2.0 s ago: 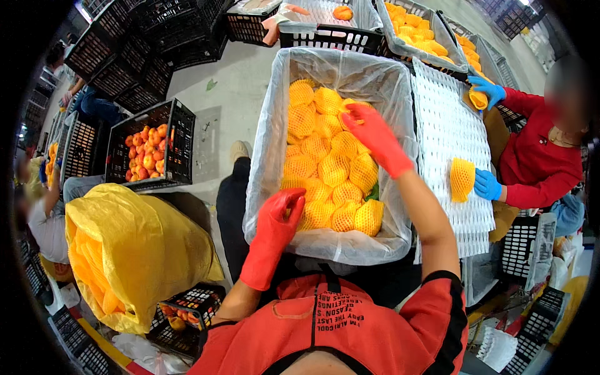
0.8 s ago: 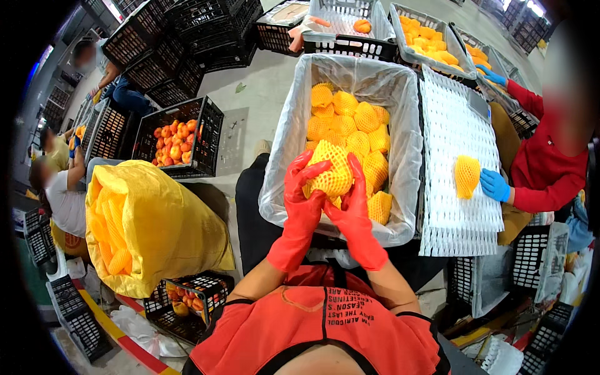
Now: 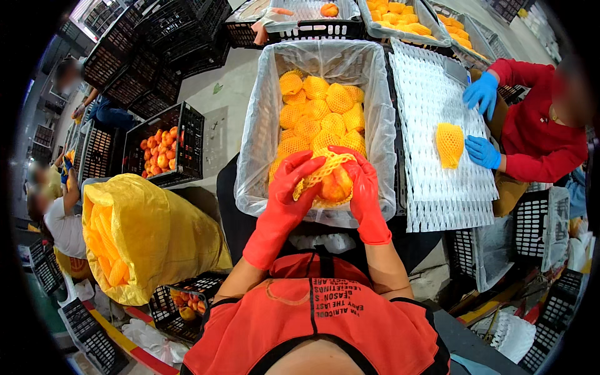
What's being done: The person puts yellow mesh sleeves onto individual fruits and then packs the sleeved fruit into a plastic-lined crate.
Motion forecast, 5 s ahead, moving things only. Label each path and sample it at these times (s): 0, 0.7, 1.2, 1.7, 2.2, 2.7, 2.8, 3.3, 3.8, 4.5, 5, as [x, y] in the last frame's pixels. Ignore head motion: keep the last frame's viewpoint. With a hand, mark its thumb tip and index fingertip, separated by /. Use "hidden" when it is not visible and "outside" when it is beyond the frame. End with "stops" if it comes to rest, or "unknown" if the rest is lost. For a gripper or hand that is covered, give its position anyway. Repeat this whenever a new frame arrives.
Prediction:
peach in yellow mesh sleeve: [329, 177] [329, 176] [325, 176] [309, 180] [293, 177] [289, 177] [289, 177] [304, 180] [311, 178] [315, 166] [314, 170]
left hand: [317, 180]/[319, 160] [337, 197]/[326, 164] [337, 184]/[324, 162] [331, 192]/[322, 165] [317, 194]/[310, 163] [288, 178]/[296, 159] [267, 174]/[287, 156] [293, 195]/[278, 148] [317, 198]/[305, 161] [316, 187]/[303, 160] [321, 187]/[305, 163]
right hand: [347, 160]/[335, 153] [350, 162]/[340, 152] [349, 166]/[342, 152] [338, 174]/[338, 145] [326, 182]/[327, 147] [293, 206]/[299, 168] [286, 206]/[302, 168] [307, 206]/[321, 174] [341, 177]/[340, 169] [347, 185]/[346, 173] [334, 181]/[334, 164]

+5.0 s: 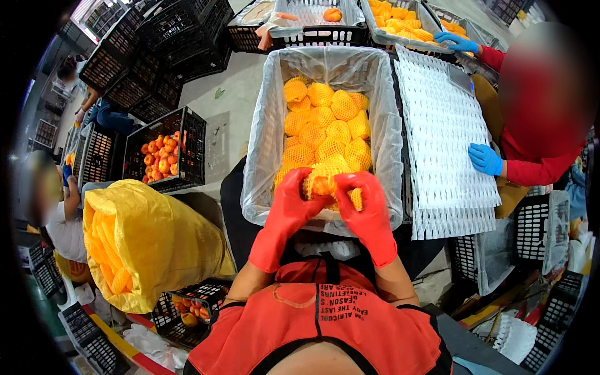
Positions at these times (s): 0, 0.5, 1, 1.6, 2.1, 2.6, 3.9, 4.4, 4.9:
peach in yellow mesh sleeve: [323, 181] [317, 174] [315, 169] [313, 170] [315, 174] [309, 185] [298, 181] [332, 178] [436, 131]
left hand: [330, 197]/[314, 172] [314, 187]/[306, 159] [318, 189]/[296, 160] [311, 190]/[301, 152] [298, 189]/[304, 164] [317, 206]/[309, 164] [327, 195]/[297, 154] [323, 204]/[322, 161] [296, 192]/[297, 179]
right hand: [343, 192]/[345, 175] [346, 175]/[350, 152] [333, 177]/[330, 155] [326, 176]/[344, 145] [346, 163]/[334, 153] [327, 181]/[325, 161] [321, 196]/[330, 144] [348, 161]/[340, 153] [445, 119]/[456, 104]

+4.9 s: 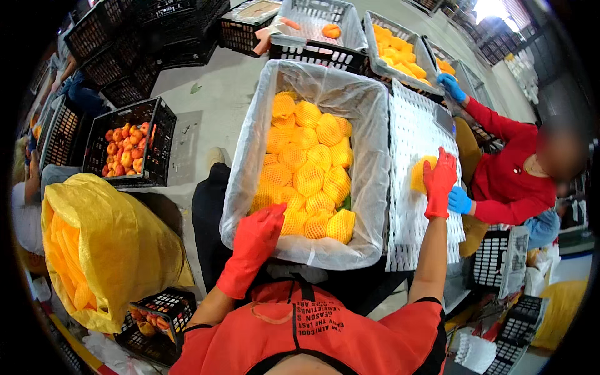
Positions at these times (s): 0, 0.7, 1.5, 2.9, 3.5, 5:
peach in yellow mesh sleeve: [423, 174] [444, 180] [444, 180] [444, 180] [444, 180] hidden
peach in yellow mesh sleeve: [284, 105] [292, 137] [308, 198] [337, 210] [321, 222] [338, 220]
left hand: [282, 219]/[286, 206] [299, 229]/[300, 209] [302, 219]/[280, 177] [320, 232]/[335, 224] [314, 207]/[308, 203] [345, 236]/[339, 205]
right hand: [430, 161]/[443, 149] [288, 113]/[289, 98] [323, 224]/[320, 184] [359, 226]/[361, 199] [346, 235]/[347, 213] [335, 237]/[350, 216]

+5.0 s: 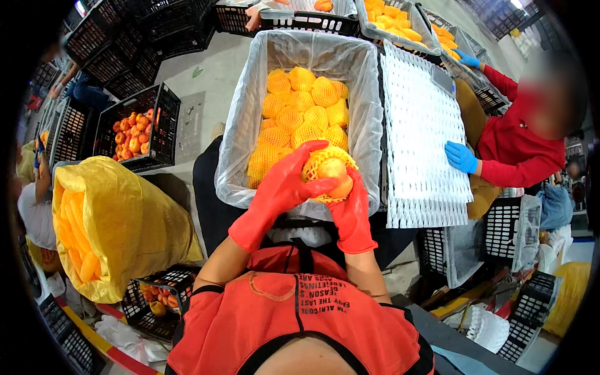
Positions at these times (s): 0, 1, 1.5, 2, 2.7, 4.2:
peach in yellow mesh sleeve: [329, 172] [332, 177] [328, 177] [327, 177] [320, 173] [310, 170]
left hand: [331, 181]/[324, 151] [318, 177]/[328, 158] [319, 181]/[323, 157] [317, 181]/[321, 162] [312, 184]/[313, 156] [299, 167]/[301, 153]
right hand: [326, 188]/[341, 167] [328, 194]/[343, 169] [329, 193]/[344, 169] [335, 185]/[342, 168] [333, 179]/[335, 157] [328, 171]/[321, 159]

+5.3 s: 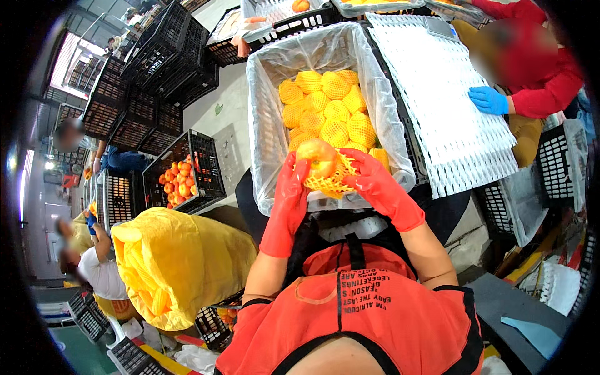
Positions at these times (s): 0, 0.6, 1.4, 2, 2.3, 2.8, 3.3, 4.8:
peach in yellow mesh sleeve: [323, 166] [324, 164] [316, 157] [308, 169] [303, 167] [312, 156] [313, 137] [393, 13]
left hand: [311, 161]/[311, 147] [327, 183]/[315, 156] [340, 174]/[340, 161] [329, 180]/[347, 178] [320, 180]/[326, 163] [348, 200]/[353, 179] [341, 178]/[326, 141] [284, 186]/[280, 173]
right hand: [347, 177]/[338, 152] [351, 161]/[346, 146] [361, 165]/[354, 136] [354, 175]/[352, 149] [356, 170]/[347, 145] [352, 160]/[358, 128] [349, 169]/[371, 132] [315, 174]/[299, 160]

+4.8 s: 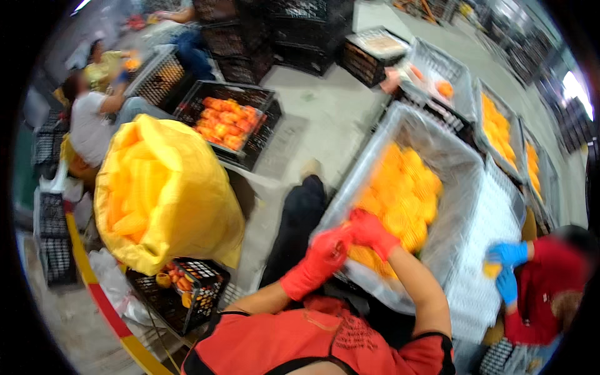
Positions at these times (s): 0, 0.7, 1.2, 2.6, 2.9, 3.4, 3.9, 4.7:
peach in yellow mesh sleeve: hidden [386, 225] [395, 230] [390, 243] [391, 239] [379, 222] [382, 224] [375, 222]
left hand: [346, 239]/[355, 228] [381, 244]/[377, 208] [388, 259]/[400, 226] [383, 237]/[384, 228] [384, 253]/[394, 232] [375, 221]/[375, 211] [368, 214]/[376, 210] [350, 201]/[374, 202]
right hand: [354, 233]/[352, 211] [400, 215]/[385, 205] [407, 237]/[407, 217] [404, 239]/[401, 224] [404, 238]/[399, 226] [385, 235]/[401, 221] [406, 235]/[403, 227] [395, 237]/[393, 235]

